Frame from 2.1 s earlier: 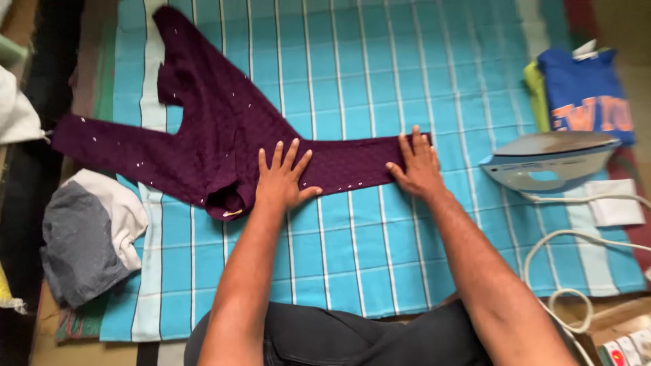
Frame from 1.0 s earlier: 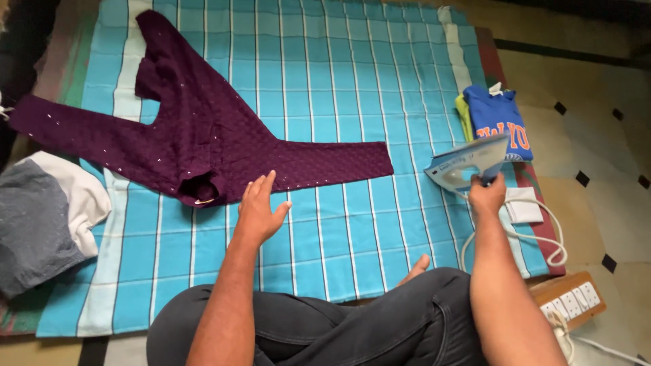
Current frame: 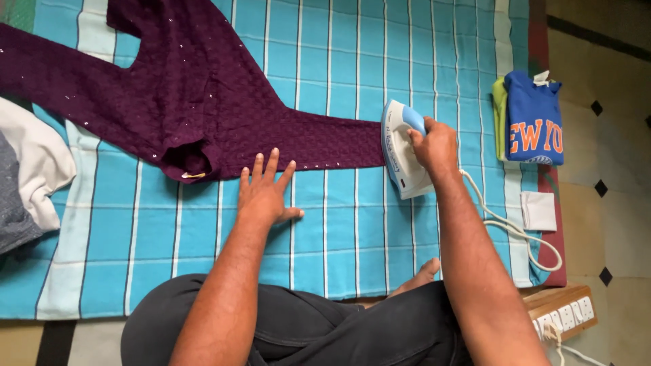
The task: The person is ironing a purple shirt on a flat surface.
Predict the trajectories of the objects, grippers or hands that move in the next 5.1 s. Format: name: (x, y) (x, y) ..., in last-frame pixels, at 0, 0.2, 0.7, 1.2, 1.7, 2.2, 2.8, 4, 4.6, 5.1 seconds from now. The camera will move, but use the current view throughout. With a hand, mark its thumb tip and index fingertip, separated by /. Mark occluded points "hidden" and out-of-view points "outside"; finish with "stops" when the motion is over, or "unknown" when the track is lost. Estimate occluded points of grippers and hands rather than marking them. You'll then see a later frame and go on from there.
white and blue clothes iron: (407, 148) (406, 173) (393, 146) (375, 152) (357, 151) (351, 173) (318, 167) (267, 162) (278, 136) (259, 180)
left hand: (300, 219)/(293, 161) (300, 217)/(293, 162) (299, 212)/(292, 163) (298, 211)/(292, 163) (297, 188)/(287, 155) (288, 166)/(262, 123) (283, 162)/(264, 125) (246, 161)/(256, 130) stops
right hand: (409, 131)/(419, 124) (410, 158)/(416, 149) (401, 126)/(411, 112) (387, 133)/(398, 115) (370, 133)/(377, 113) (367, 156)/(369, 132) (333, 145)/(342, 128) (295, 122)/(317, 131) (302, 95)/(322, 100) (280, 152)/(301, 154)

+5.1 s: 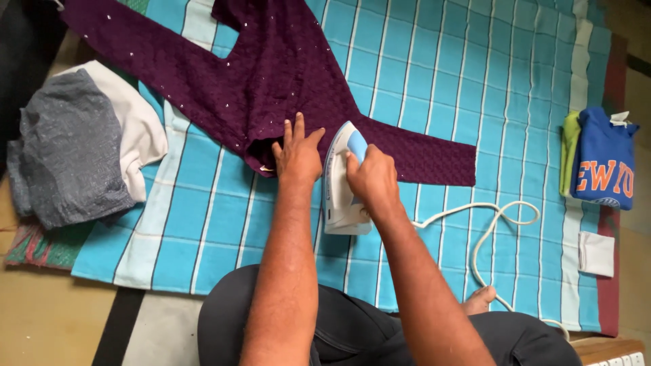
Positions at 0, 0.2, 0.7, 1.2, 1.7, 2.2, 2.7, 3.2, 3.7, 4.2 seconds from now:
white and blue clothes iron: (347, 178) (360, 151) (425, 169) (496, 188) (488, 195) (473, 195) (460, 172) (457, 167) stops
left hand: (308, 159)/(323, 128) (302, 164)/(322, 130) (305, 164)/(324, 129) (303, 168)/(325, 134) (304, 172)/(325, 136) (366, 180)/(368, 147) (404, 170)/(406, 139) (410, 175)/(413, 142) (406, 172)/(408, 140) (405, 172)/(405, 140)
right hand: (349, 154)/(366, 159) (367, 119)/(382, 125) (428, 146)/(438, 142) (507, 168)/(521, 159) (489, 185)/(496, 164) (473, 192)/(474, 167) (465, 154)/(471, 139) (463, 149)/(468, 138) (460, 176)/(470, 163) (452, 175)/(474, 157)

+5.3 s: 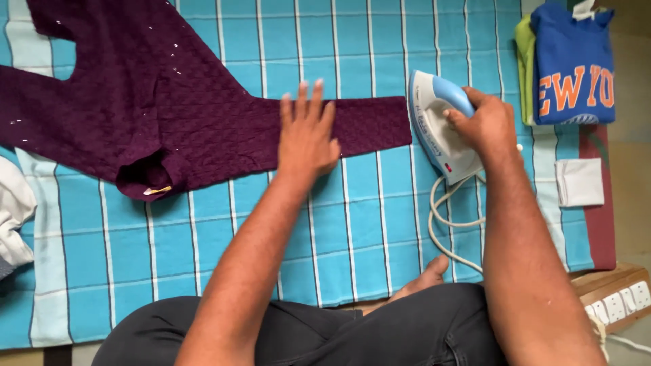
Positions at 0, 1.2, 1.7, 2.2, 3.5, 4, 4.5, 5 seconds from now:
white and blue clothes iron: (444, 126) (361, 146) (298, 166) (277, 155) (291, 124) (313, 167) (364, 147) (364, 149)
left hand: (341, 138)/(338, 97) (236, 207)/(217, 174) (222, 171)/(230, 161) (212, 162)/(218, 163) (213, 162)/(218, 165) (214, 165)/(216, 164) (215, 175)/(215, 165) (313, 142)/(301, 106)
right hand: (446, 116)/(463, 89) (354, 127)/(360, 104) (285, 149)/(298, 132) (273, 130)/(293, 125) (291, 90)/(316, 88) (310, 147)/(328, 128) (365, 125)/(383, 111) (365, 134)/(374, 106)

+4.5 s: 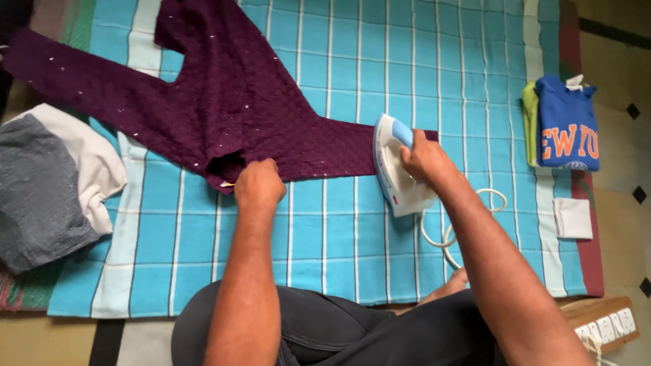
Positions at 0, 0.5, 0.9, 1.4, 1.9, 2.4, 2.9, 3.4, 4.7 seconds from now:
white and blue clothes iron: (401, 165) (404, 164) (440, 163) (455, 149) (458, 141) (440, 167) (415, 169) (362, 173) (351, 172)
left hand: (273, 178)/(273, 170) (358, 158)/(351, 127) (365, 165)/(355, 129) (365, 167)/(355, 131) (363, 167)/(353, 130) (363, 167)/(352, 130) (335, 174)/(327, 132) (283, 180)/(259, 165) (303, 166)/(292, 145)
right hand: (405, 145)/(418, 137) (405, 152)/(411, 132) (443, 151)/(454, 135) (460, 133)/(467, 118) (471, 116)/(477, 115) (444, 175)/(438, 149) (419, 156)/(421, 134) (366, 156)/(373, 137) (355, 158)/(366, 139)

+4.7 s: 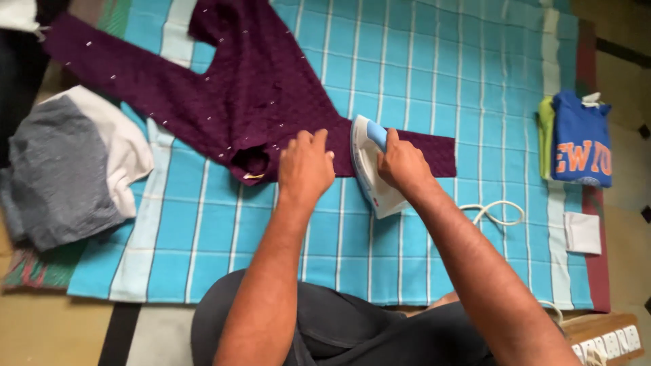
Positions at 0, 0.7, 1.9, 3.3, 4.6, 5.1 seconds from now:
purple long-sleeved shirt: (258, 102) (258, 102) (258, 102) (252, 82) stops
white and blue clothes iron: (376, 166) (522, 180) (568, 171) (549, 157) stops
left hand: (332, 155)/(323, 134) (400, 166)/(396, 134) (395, 164)/(391, 134) (323, 181)/(328, 162) (317, 198)/(324, 173) (318, 195)/(319, 162)
right hand: (380, 152)/(392, 136) (547, 176)/(547, 155) (564, 185)/(584, 171) (429, 187)/(428, 176) (417, 192)/(427, 169) (416, 189)/(428, 166)

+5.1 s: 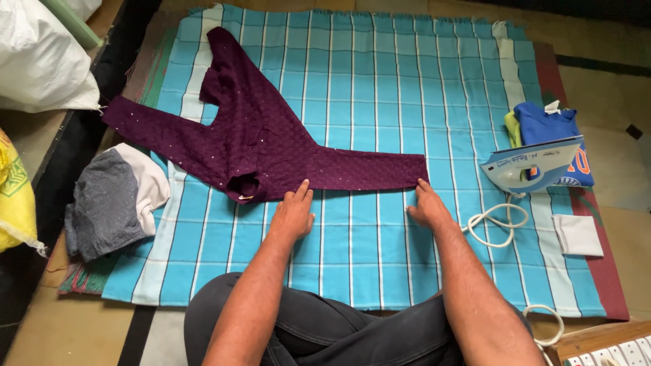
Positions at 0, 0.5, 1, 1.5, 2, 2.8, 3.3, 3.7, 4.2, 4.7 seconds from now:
purple long-sleeved shirt: (254, 138) (257, 141) (255, 138) (244, 127) (220, 169) (268, 146) (264, 157) stops
white and blue clothes iron: (533, 166) (533, 166) (533, 166) (533, 166) (533, 166) (533, 166) (533, 166) (533, 166) (549, 154) (458, 157)
left hand: (311, 217)/(309, 190) (312, 216)/(309, 187) (301, 192)/(299, 182) (248, 170)/(250, 159) (174, 126)/(177, 101) (334, 107)/(338, 90) (358, 141)/(349, 112) (359, 156)/(352, 127) (337, 190)/(325, 158) (341, 180)/(334, 151)
right hand: (409, 207)/(418, 185) (413, 207)/(418, 190) (427, 177)/(426, 173) (424, 165)/(420, 160) (442, 139)/(441, 127) (434, 126)/(439, 117) (406, 150)/(427, 129) (536, 116)/(547, 112) (542, 168)/(563, 163) (465, 143)/(473, 127)

